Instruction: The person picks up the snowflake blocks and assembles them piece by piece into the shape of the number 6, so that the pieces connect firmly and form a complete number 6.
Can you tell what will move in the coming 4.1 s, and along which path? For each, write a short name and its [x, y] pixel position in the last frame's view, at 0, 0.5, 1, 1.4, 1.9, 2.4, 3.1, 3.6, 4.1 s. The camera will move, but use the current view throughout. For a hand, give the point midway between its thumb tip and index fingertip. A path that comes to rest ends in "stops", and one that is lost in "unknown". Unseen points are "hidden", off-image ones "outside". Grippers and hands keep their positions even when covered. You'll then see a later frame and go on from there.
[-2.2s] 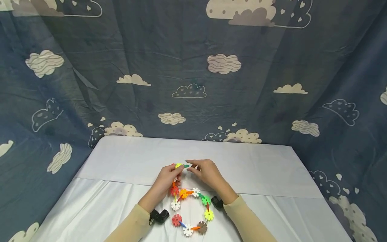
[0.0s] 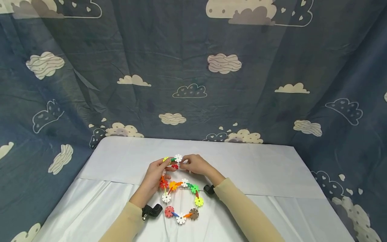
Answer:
colorful snowflake block assembly: [179, 187] [185, 194] [193, 198] [193, 200] [195, 197] [198, 175] [197, 176] [196, 173] hidden
white snowflake block: [178, 158] [187, 163] [195, 168] [195, 171] [197, 165] [199, 150] [201, 154] [201, 153] hidden
red snowflake block: [175, 166] [193, 162] [202, 167] [201, 171] [204, 164] [204, 150] [206, 152] [205, 153] hidden
left hand: [179, 158] [188, 163] [196, 169] [197, 171] [199, 164] [201, 149] [190, 171] [188, 167] unknown
right hand: [186, 165] [197, 166] [207, 169] [206, 171] [210, 193] [212, 174] [216, 178] [214, 171] unknown

